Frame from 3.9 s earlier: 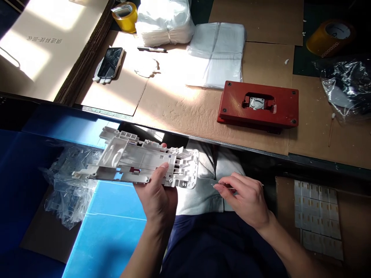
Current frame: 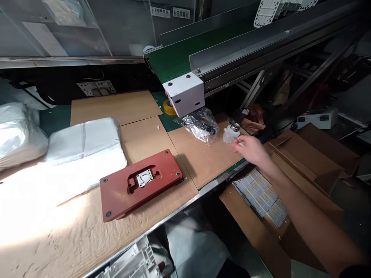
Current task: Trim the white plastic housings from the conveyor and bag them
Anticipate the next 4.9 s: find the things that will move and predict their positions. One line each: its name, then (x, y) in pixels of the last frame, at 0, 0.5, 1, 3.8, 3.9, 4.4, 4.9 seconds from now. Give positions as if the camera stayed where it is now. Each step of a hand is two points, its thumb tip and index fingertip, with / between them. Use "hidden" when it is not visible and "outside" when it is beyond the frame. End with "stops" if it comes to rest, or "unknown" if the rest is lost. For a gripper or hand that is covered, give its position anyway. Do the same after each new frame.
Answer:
cream-handled utility knife: hidden (271, 148) (232, 183) hidden (280, 235) outside outside
cotton swab: (238, 142) (243, 133) (204, 174) (209, 156) stops
grey plate with yellow strips: hidden hidden hidden hidden (264, 208) outside outside
right hand: (232, 144)/(233, 148) (245, 138)/(245, 139) (214, 183)/(217, 179) unknown

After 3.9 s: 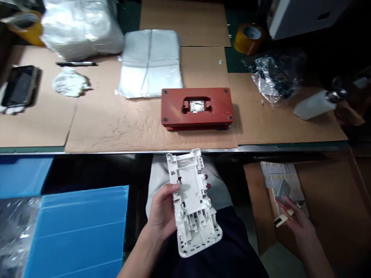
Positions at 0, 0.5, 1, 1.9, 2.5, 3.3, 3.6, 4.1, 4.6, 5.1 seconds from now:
white plastic housing: (192, 202) (173, 207) (169, 210) (175, 233) (176, 238) stops
cream-handled utility knife: (285, 217) (208, 203) (203, 188) (197, 228) (198, 233) stops
grey plate with yellow strips: (283, 192) (182, 200) (178, 196) (175, 227) (176, 232) stops
left hand: (181, 186)/(199, 176) (156, 183)/(176, 178) (150, 184)/(172, 177) (182, 240)/(167, 201) (186, 247)/(174, 217) stops
right hand: (282, 195)/(283, 196) (187, 211)/(188, 196) (179, 201)/(188, 183) (180, 234)/(179, 213) (181, 240)/(179, 216) (184, 240)/(183, 221) (184, 240)/(182, 223) (183, 239)/(181, 221) stops

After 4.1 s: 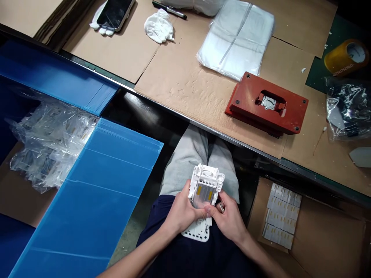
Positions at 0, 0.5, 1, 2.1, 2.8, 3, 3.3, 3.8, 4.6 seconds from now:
white plastic housing: (203, 201) (202, 200) (203, 202) (202, 200) (203, 167) (205, 167) (207, 169) (214, 174) (206, 171)
cream-handled utility knife: (221, 207) (220, 207) (223, 208) (228, 190) (276, 160) (282, 151) (282, 153) (286, 168) (283, 181)
grey plate with yellow strips: (203, 196) (204, 196) (204, 197) (204, 188) (201, 159) (203, 160) (206, 164) (213, 168) (206, 165)
dark square gasket: hidden hidden hidden hidden (273, 134) (273, 134) (271, 136) (263, 148) (257, 152)
left hand: (213, 212)/(203, 187) (213, 211)/(203, 185) (213, 212)/(203, 185) (206, 182)/(205, 178) (207, 151)/(202, 151) (210, 152)/(205, 152) (213, 154)/(207, 152) (222, 165)/(214, 154) (214, 160)/(209, 152)
right hand: (206, 205)/(205, 191) (206, 204)/(205, 189) (206, 205)/(205, 189) (208, 194)/(203, 182) (269, 150)/(267, 142) (276, 144)/(271, 139) (271, 147)/(268, 142) (267, 155)/(262, 152) (252, 163)/(252, 154)

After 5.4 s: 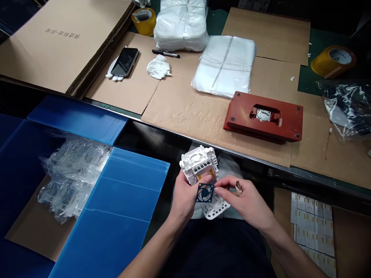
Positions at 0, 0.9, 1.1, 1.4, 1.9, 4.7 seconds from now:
white plastic housing: (203, 176) (208, 185) (208, 186) (209, 185) (211, 186) (299, 83)
cream-handled utility knife: (238, 188) (248, 196) (247, 195) (245, 194) (246, 193) hidden
dark square gasket: (205, 193) (212, 184) (213, 183) (213, 183) (213, 183) hidden
left hand: (211, 174)/(203, 162) (210, 188)/(206, 182) (211, 187)/(206, 181) (212, 188)/(206, 181) (211, 187)/(206, 182) (198, 164)/(201, 160)
right hand: (215, 189)/(212, 191) (224, 187)/(225, 196) (223, 184)/(225, 196) (223, 184)/(224, 196) (222, 184)/(226, 197) (323, 105)/(309, 43)

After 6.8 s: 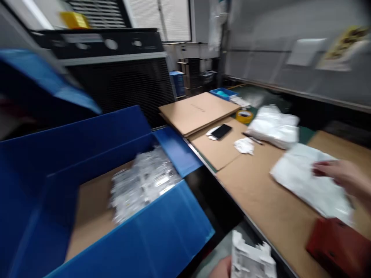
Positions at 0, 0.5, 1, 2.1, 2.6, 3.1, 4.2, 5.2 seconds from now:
white plastic housing: hidden (240, 251) outside outside outside outside outside outside

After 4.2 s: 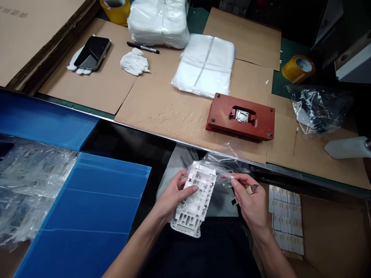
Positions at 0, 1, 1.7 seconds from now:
white plastic housing: (194, 198) (196, 196) (210, 189)
cream-handled utility knife: hidden (224, 214) (238, 193)
clear plastic bag: (225, 166) (212, 171) (206, 177)
left hand: (199, 186)/(194, 176) (193, 175)/(191, 177) (194, 178)/(195, 186)

